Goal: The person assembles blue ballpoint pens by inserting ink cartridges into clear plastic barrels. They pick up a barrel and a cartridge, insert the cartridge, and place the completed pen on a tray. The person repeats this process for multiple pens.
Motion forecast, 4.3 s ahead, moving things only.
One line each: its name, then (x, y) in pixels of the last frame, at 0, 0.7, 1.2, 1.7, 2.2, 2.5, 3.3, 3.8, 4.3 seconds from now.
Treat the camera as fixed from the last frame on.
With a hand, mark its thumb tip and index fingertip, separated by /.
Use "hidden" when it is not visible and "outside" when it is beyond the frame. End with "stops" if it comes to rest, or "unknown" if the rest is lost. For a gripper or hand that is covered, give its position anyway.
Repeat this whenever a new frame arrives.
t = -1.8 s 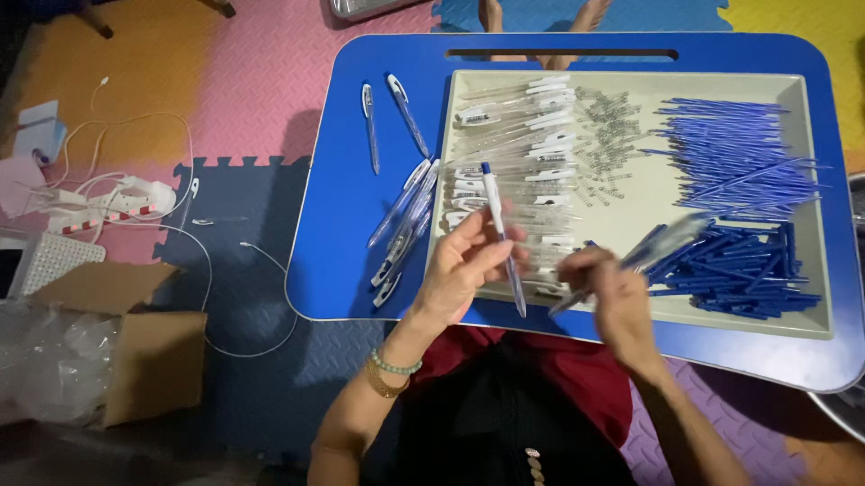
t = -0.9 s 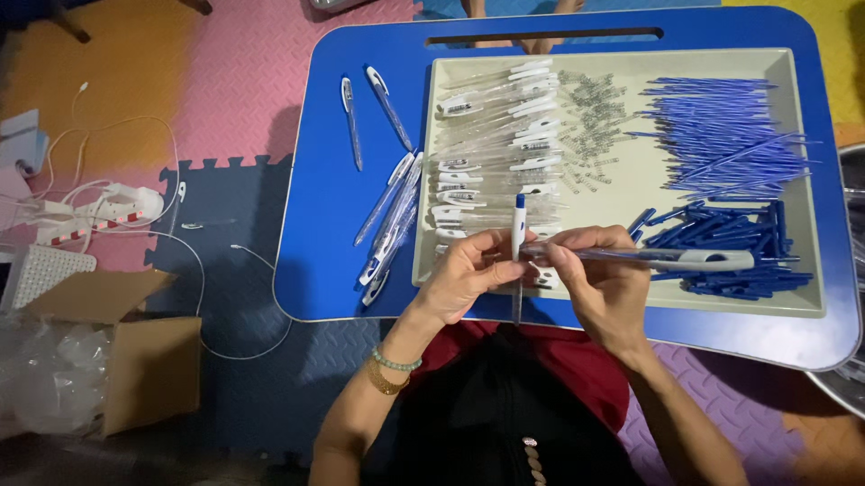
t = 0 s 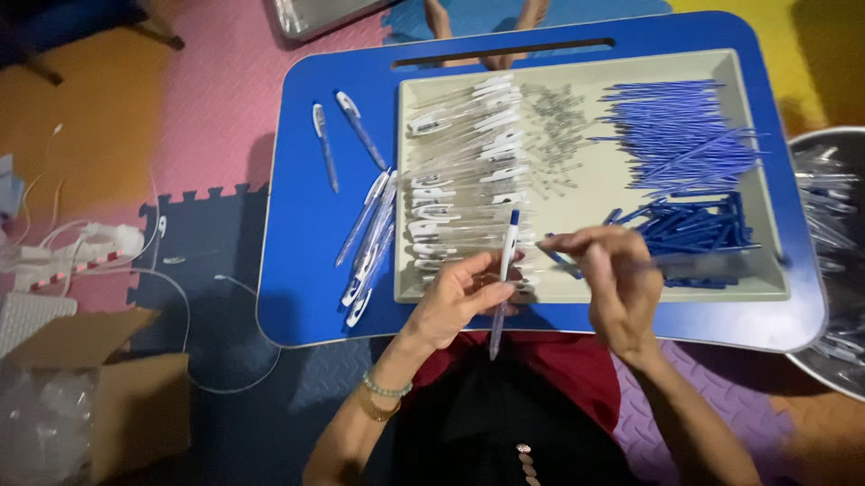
clear pen with white clip: (655, 259) (596, 195) (721, 165) (690, 216) (601, 232) (584, 231) (700, 216) (700, 218) (752, 202)
clear pen with white clip: (504, 281) (527, 332) (518, 345) (517, 342) (514, 276) (499, 256) (456, 272) (467, 278) (470, 257)
dark blue pen plunger: (515, 217) (560, 261) (658, 218) hidden hidden hidden hidden hidden hidden
thin blue ink cartridge: hidden hidden hidden hidden hidden hidden (572, 254) (571, 259) (626, 240)
left hand: (517, 287)/(522, 256) (538, 346)/(547, 271) (531, 347)/(545, 279) (528, 337)/(545, 268) (518, 275)/(543, 268) (523, 260)/(518, 265) (482, 298)/(498, 257) (501, 289)/(519, 264) (498, 265)/(511, 251)
right hand: (588, 246)/(576, 253) (564, 219)/(562, 242) (667, 200)/(668, 192) (668, 242)/(681, 239) (564, 245)/(538, 257) (551, 244)/(528, 252) (632, 237)/(621, 243) (632, 241)/(618, 246) (674, 223)/(665, 227)

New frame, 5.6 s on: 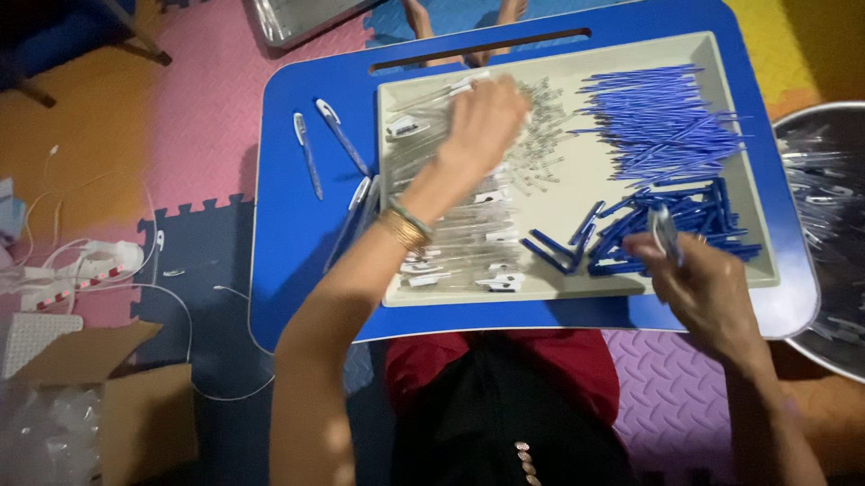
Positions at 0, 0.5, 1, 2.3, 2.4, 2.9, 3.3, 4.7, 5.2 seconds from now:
clear pen with white clip: (666, 240) (633, 281) (623, 288) (623, 265) (606, 252) (589, 245) (594, 243) (605, 277) (603, 280)
clear pen with white clip: (480, 101) (406, 38) hidden hidden hidden hidden hidden hidden hidden
clear pen with white clip: (308, 155) (308, 155) (308, 155) (423, 242) (445, 250) (477, 259) (483, 261) (498, 268) (498, 274)
dark blue pen plunger: hidden hidden hidden (419, 170) (443, 181) (482, 198) (490, 200) (501, 206) (506, 207)
left hand: (491, 107)/(501, 112) (383, 10)/outside (402, 97)/(407, 95) (431, 238)/(440, 222) (450, 248)/(459, 229) (488, 266)/(495, 233) (500, 267)/(501, 227) (509, 271)/(512, 237) (511, 275)/(512, 239)
right hand: (644, 253)/(629, 244) (607, 299)/(590, 288) (597, 303)/(581, 292) (541, 263)/(545, 262) (521, 253)/(528, 240) (505, 246)/(517, 237) (507, 243)/(517, 242) (518, 256)/(530, 253) (514, 257)/(523, 260)

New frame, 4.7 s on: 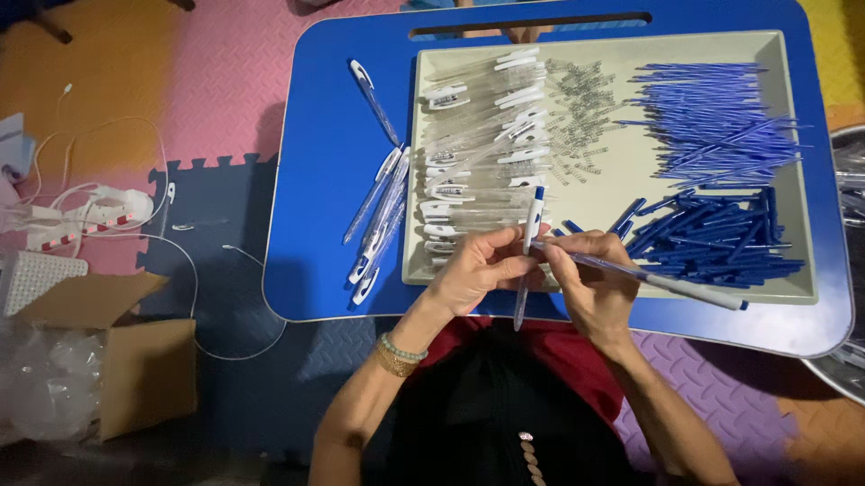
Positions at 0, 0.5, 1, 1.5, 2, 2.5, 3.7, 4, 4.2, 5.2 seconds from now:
clear pen with white clip: (642, 277) (640, 280) (705, 249) (595, 204) (579, 201) (643, 175) (644, 222) (602, 214) (605, 214) (689, 221)
clear pen with white clip: (528, 257) (527, 262) (525, 265) (527, 310) (526, 318) (529, 341) (509, 268) (495, 240) (482, 218) (510, 241)
dark blue pen plunger: (539, 193) (543, 194) (547, 199) (565, 252) (565, 257) (598, 237) hidden hidden hidden hidden
thin blue ink cartridge: hidden hidden hidden hidden hidden hidden hidden hidden (546, 238) (594, 249)
left hand: (540, 261)/(546, 226) (540, 265)/(544, 228) (532, 272)/(538, 224) (533, 324)/(557, 256) (531, 332)/(559, 258) (538, 349)/(574, 282) (521, 282)/(548, 238) (529, 242)/(526, 245) (508, 230)/(514, 235) (547, 260)/(541, 249)
right hand: (551, 246)/(564, 244) (548, 247)/(556, 251) (605, 223)/(581, 232) (557, 240)/(558, 254) (575, 238)/(570, 242) (616, 204)/(611, 223) (597, 248)/(564, 243) (558, 231)/(529, 236) (555, 241)/(540, 237) (635, 251)/(617, 247)

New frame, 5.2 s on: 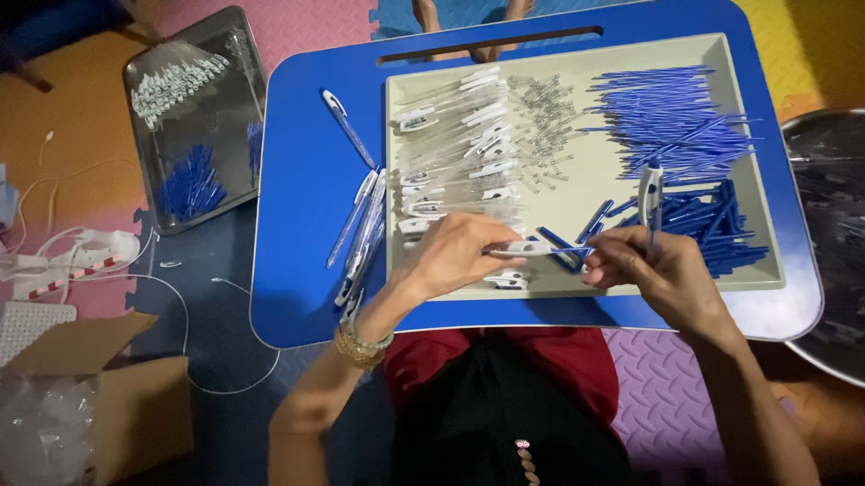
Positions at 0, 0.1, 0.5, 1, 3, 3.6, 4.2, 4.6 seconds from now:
clear pen with white clip: (653, 216) (653, 214) (753, 123) (754, 146) hidden hidden (705, 285) (623, 248)
clear pen with white clip: (487, 250) (492, 248) (412, 187) (428, 159) hidden hidden hidden hidden
clear pen with white clip: (349, 128) (349, 128) (349, 128) (349, 128) (349, 128) (348, 123) (319, 119) (430, 224)
thin blue ink cartridge: (568, 250) (568, 250) (683, 165) hidden hidden hidden hidden hidden
left hand: (523, 265)/(517, 254) (525, 261)/(523, 251) (447, 191)/(446, 183) (467, 161)/(444, 177) (490, 138)/(482, 114) (354, 126)/(345, 111) (333, 133)/(326, 104) (432, 237)/(439, 205)
right hand: (606, 249)/(589, 246) (617, 245)/(601, 248) (730, 154)/(723, 153) (725, 163)/(742, 191) unknown

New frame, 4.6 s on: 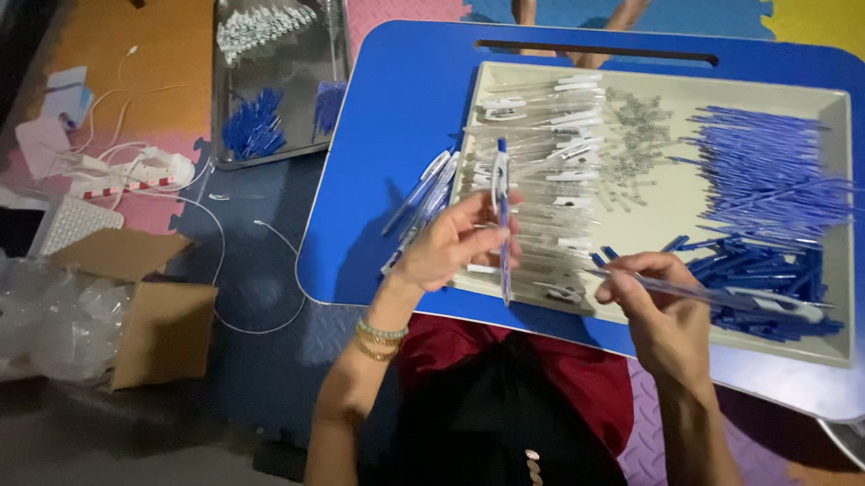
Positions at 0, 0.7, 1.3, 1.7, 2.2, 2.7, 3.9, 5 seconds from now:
clear pen with white clip: (703, 293) (664, 279) (671, 287) (653, 349) (664, 239) (682, 200) (856, 283) outside
clear pen with white clip: (504, 220) (545, 259) (549, 266) (551, 272) (549, 306) (550, 334) (547, 347) (545, 349)
dark blue pen plunger: (501, 144) (566, 201) (574, 208) (579, 210) (592, 258) (605, 266) hidden hidden
thin blue ink cartridge: hidden hidden hidden hidden hidden hidden (611, 287) (778, 224)
left hand: (505, 234)/(519, 203) (556, 272)/(566, 242) (561, 279)/(568, 245) (560, 279)/(569, 249) (557, 317)/(579, 259) (557, 346)/(591, 270) (560, 354)/(598, 296) (561, 353)/(603, 305)
right hand: (615, 274)/(620, 272) (565, 259)/(582, 256) (569, 256)/(583, 259) (575, 278)/(575, 281) (597, 255)/(583, 255) (636, 222)/(607, 248) (774, 274)/(774, 283) (850, 207)/(826, 225)

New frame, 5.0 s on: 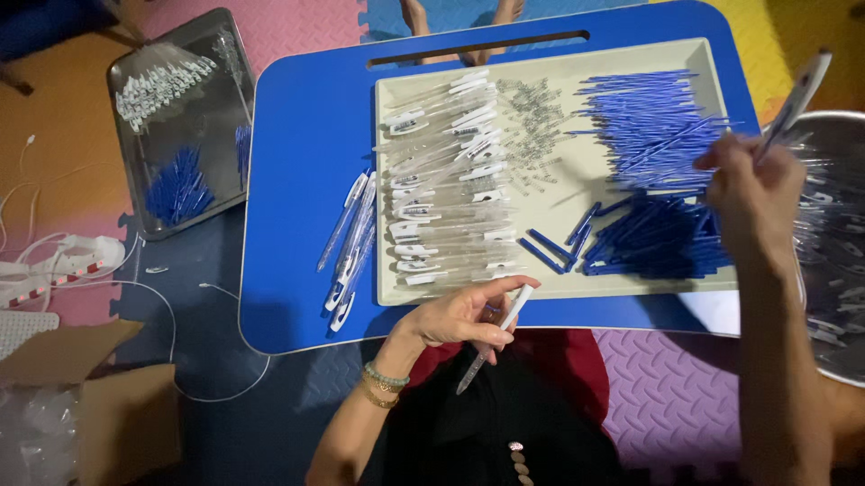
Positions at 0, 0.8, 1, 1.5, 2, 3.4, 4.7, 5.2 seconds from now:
clear pen with white clip: (788, 115) (707, 239) (708, 252) (708, 260) (699, 261) (682, 262) (683, 263) (691, 262)
clear pen with white clip: (493, 340) (486, 170) (483, 156) (489, 121) (369, 52) hidden hidden hidden
left hand: (508, 340)/(538, 284) (470, 165)/(510, 160) (479, 146)/(496, 169) (498, 145)/(499, 141) (400, 61)/outside (412, 126)/(391, 118) (494, 101)/(478, 75) (386, 126)/(375, 92)
right hand: (720, 141)/(707, 162) (668, 253)/(649, 257) (667, 263)/(644, 269) (665, 270)/(641, 276) (659, 271)/(639, 274) (638, 272)/(627, 282) (639, 276)/(629, 280) (647, 275)/(634, 277)

